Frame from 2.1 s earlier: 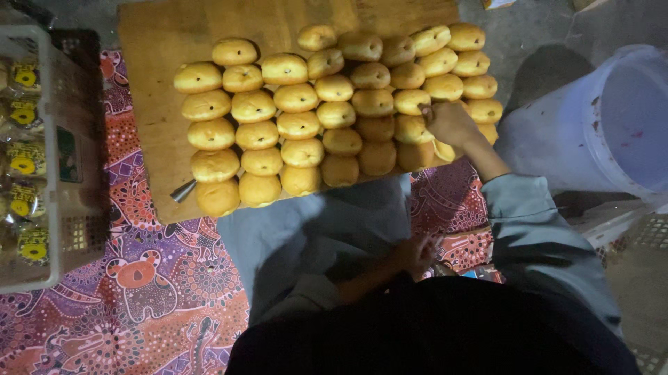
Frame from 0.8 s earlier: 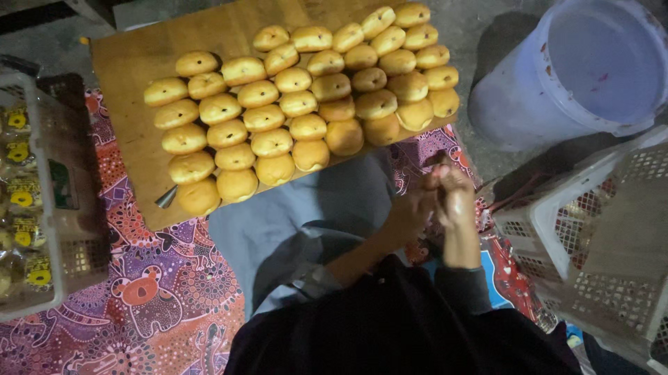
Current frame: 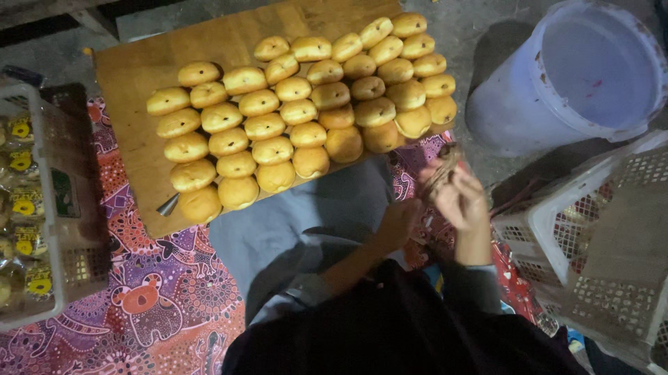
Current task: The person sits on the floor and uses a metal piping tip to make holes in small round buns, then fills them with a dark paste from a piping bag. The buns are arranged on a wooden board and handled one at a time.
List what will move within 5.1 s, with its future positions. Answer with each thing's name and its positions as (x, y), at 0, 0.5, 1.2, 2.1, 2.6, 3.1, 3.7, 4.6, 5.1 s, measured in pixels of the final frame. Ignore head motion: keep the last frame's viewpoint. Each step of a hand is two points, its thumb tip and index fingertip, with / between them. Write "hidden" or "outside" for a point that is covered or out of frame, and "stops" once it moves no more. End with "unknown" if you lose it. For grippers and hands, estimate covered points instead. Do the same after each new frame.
nearly empty piping bag: (441, 172) (447, 174) (442, 159) (487, 188) (537, 254) (656, 314) (648, 294) (640, 289) (653, 282)
left hand: (419, 202)/(418, 215) (440, 216)/(435, 218) (421, 219)/(420, 225) (407, 211)/(406, 209) (407, 208)/(399, 207) (404, 184)/(404, 186) (402, 184)/(399, 187) (402, 182)/(404, 185) (410, 177)/(410, 181)
right hand: (457, 175)/(437, 168) (460, 174)/(457, 182) (444, 148)/(435, 148) (483, 177)/(476, 187) (538, 249)/(527, 248) outside (656, 293)/(649, 276) (643, 287)/(658, 273) (658, 281)/outside

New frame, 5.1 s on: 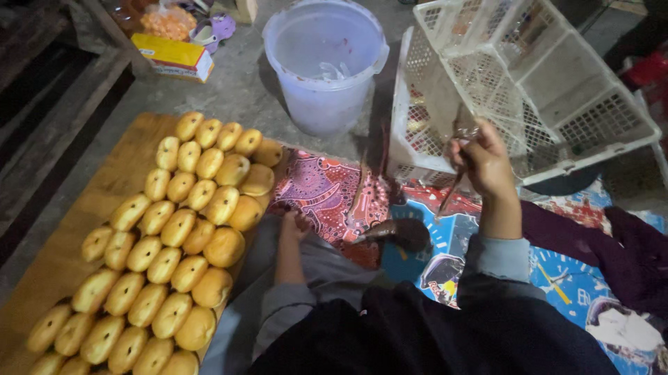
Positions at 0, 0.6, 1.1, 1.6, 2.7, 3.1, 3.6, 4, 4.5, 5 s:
nearly empty piping bag: (462, 144) (250, 171) (206, 162) (198, 164) (186, 168) (177, 169) (185, 163) (201, 197) (230, 210) (258, 189)
left hand: (299, 205)/(301, 208) (255, 306)/(260, 302) (250, 331)/(254, 321) (251, 333)/(255, 322) (250, 332)/(256, 321) (250, 331)/(256, 321) (251, 329)/(256, 321) (248, 278)/(230, 272) (240, 254)/(250, 250) (282, 258)/(288, 259)
right hand: (463, 141)/(462, 121) (238, 168)/(237, 167) (194, 156)/(202, 159) (182, 164)/(189, 167) (179, 171)/(189, 172) (170, 171)/(180, 172) (172, 165)/(178, 166) (215, 205)/(200, 201) (231, 228)/(230, 239) (256, 194)/(261, 206)

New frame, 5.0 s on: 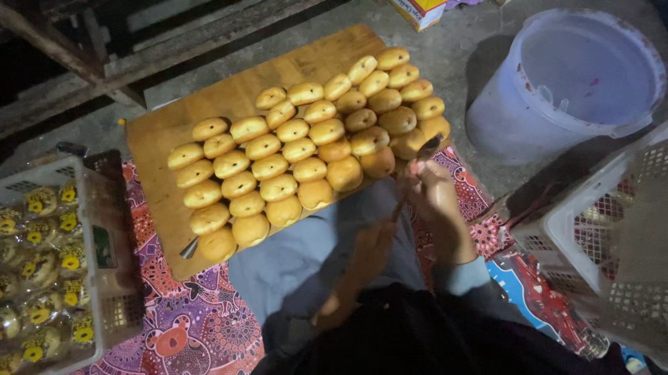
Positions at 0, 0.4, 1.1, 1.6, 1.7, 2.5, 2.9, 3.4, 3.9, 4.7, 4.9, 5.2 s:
nearly empty piping bag: (421, 161) (413, 160) (394, 99) (362, 85) (360, 85) (357, 82) (352, 87) stops
left hand: (390, 228)/(390, 232) (396, 229)/(398, 235) (298, 251)/(303, 246) (288, 250)/(300, 249) stops
right hand: (418, 165)/(414, 177) (414, 156)/(408, 169) (389, 104)/(387, 105) (357, 85)/(362, 91) (357, 86)/(359, 90) (350, 79)/(355, 85) (345, 84)/(353, 84) (343, 84)/(341, 75) (343, 83)/(340, 78) (351, 89)/(345, 81) (347, 83)/(348, 79) (348, 84)/(345, 79)

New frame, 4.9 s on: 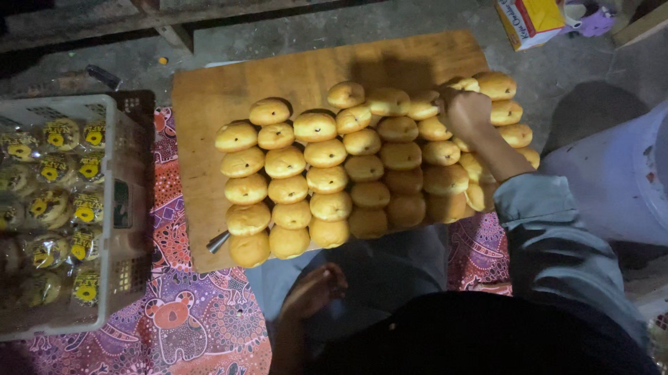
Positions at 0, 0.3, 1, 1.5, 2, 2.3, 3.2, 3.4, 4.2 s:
nearly empty piping bag: (439, 102) (439, 102) (443, 100) (572, 157) (638, 339) (535, 324) hidden hidden hidden
full piping bag of dark paste: hidden hidden hidden hidden (528, 363) (526, 364) (471, 319) (446, 322) (408, 367)
left hand: (326, 271)/(337, 274) (324, 271)/(337, 273) (327, 269)/(339, 272) (328, 265)/(339, 266) (332, 269)/(342, 271) (333, 272)/(342, 274) (455, 328)/(454, 289) (438, 316)/(432, 287) (409, 364)/(407, 313)
right hand: (439, 102)/(441, 97) (441, 104)/(438, 97) (443, 99)/(441, 89) (571, 168)/(582, 157) (635, 332)/(654, 322) (531, 348)/(534, 343) (472, 336)/(478, 314) (478, 336)/(477, 317) (472, 320)/(471, 310)

